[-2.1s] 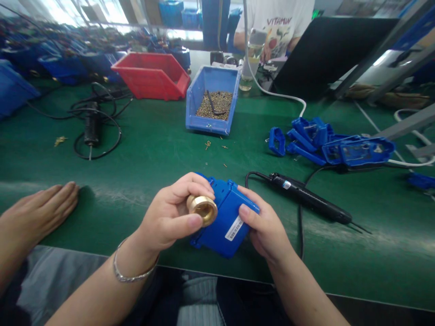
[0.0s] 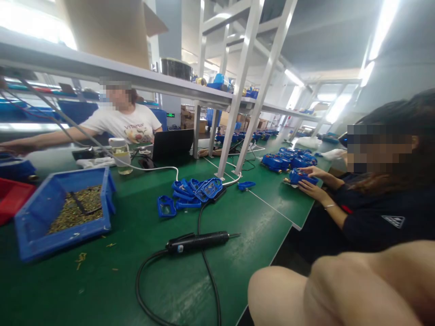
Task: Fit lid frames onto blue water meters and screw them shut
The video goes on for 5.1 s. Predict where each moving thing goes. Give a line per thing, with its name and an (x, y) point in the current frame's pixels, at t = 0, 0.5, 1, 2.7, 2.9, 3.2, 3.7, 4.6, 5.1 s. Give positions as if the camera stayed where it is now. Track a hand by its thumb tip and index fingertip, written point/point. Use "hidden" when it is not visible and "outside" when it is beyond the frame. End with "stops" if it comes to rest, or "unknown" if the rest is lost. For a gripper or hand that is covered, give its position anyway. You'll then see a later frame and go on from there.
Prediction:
blue water meter: hidden hidden hidden (239, 206) (234, 211) (232, 217) outside outside outside
blue lid frame: (167, 207) (167, 207) (167, 207) (167, 207) (167, 207) (167, 207) (167, 207) (158, 207) (126, 291)

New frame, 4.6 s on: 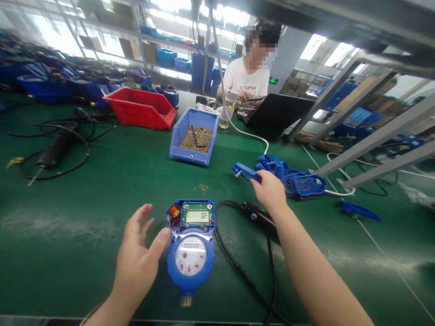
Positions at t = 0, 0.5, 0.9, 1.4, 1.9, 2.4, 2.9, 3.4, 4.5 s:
blue lid frame: (247, 173) (228, 228) (242, 241) (258, 254) (292, 257) (295, 282) (314, 306) (298, 290) (205, 212)
left hand: (165, 221)/(149, 205) (226, 231)/(223, 221) (243, 275)/(209, 220) (248, 250)/(248, 213) outside outside/(283, 267) outside outside/(297, 279) unknown
right hand: (252, 180)/(252, 179) (251, 250)/(247, 218) (270, 274)/(238, 240) (290, 266)/(247, 261) (325, 271)/(284, 260) (331, 297)/(281, 276) (352, 323)/(309, 300) (333, 306)/(298, 288) (206, 234)/(207, 199)

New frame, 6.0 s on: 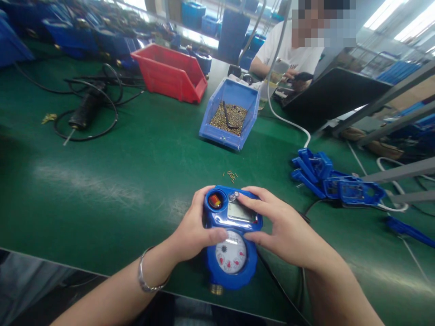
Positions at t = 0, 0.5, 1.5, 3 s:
blue water meter: (230, 243) (229, 239) (227, 237) (224, 252)
left hand: (229, 228)/(216, 189) (233, 210)/(219, 192) (232, 211)/(219, 193) (223, 247)/(224, 234)
right hand: (244, 233)/(234, 195) (248, 188)/(230, 195) (260, 193)/(253, 200) (241, 266)/(227, 256)

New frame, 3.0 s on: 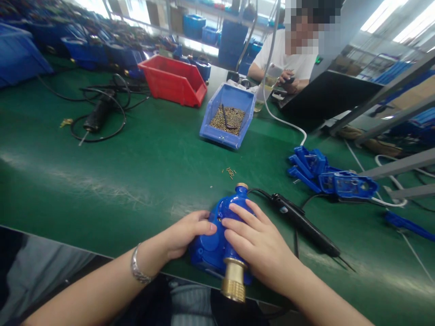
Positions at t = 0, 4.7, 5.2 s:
blue lid frame: hidden (321, 210) outside
right hand: (236, 242)/(224, 237) (322, 223)/(322, 222) outside

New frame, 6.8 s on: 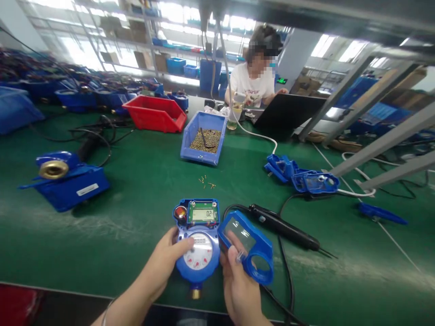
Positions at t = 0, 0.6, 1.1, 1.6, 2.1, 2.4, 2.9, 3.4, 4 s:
blue water meter: (197, 240) (197, 238) (195, 231) stops
blue lid frame: (246, 245) (249, 234) (242, 256) (299, 273) outside outside (328, 316) (321, 305) (315, 294)
left hand: (198, 235)/(194, 228) (193, 239)/(181, 209) (244, 242)/(237, 216) (264, 250)/(257, 241) (331, 320)/(387, 305) (338, 318)/(372, 303) (327, 267)/(311, 289) (301, 241)/(289, 257) outside/(292, 271)
right hand: (231, 246)/(228, 233) (246, 248)/(241, 249) (242, 269)/(238, 275) (313, 288)/(303, 286) (327, 309)/outside (313, 315)/outside outside/(255, 299) outside/(301, 243) outside/(295, 249)

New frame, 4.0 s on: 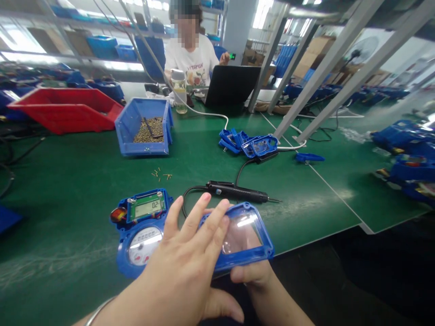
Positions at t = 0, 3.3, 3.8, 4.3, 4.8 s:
blue lid frame: (238, 236) (142, 207) stops
left hand: (248, 320)/(227, 225) (139, 225)/(131, 203) (135, 224)/(131, 203) stops
right hand: (238, 279)/(227, 205) (147, 221)/(134, 191) (142, 222)/(132, 192) (153, 218)/(135, 195) (161, 218)/(138, 196)

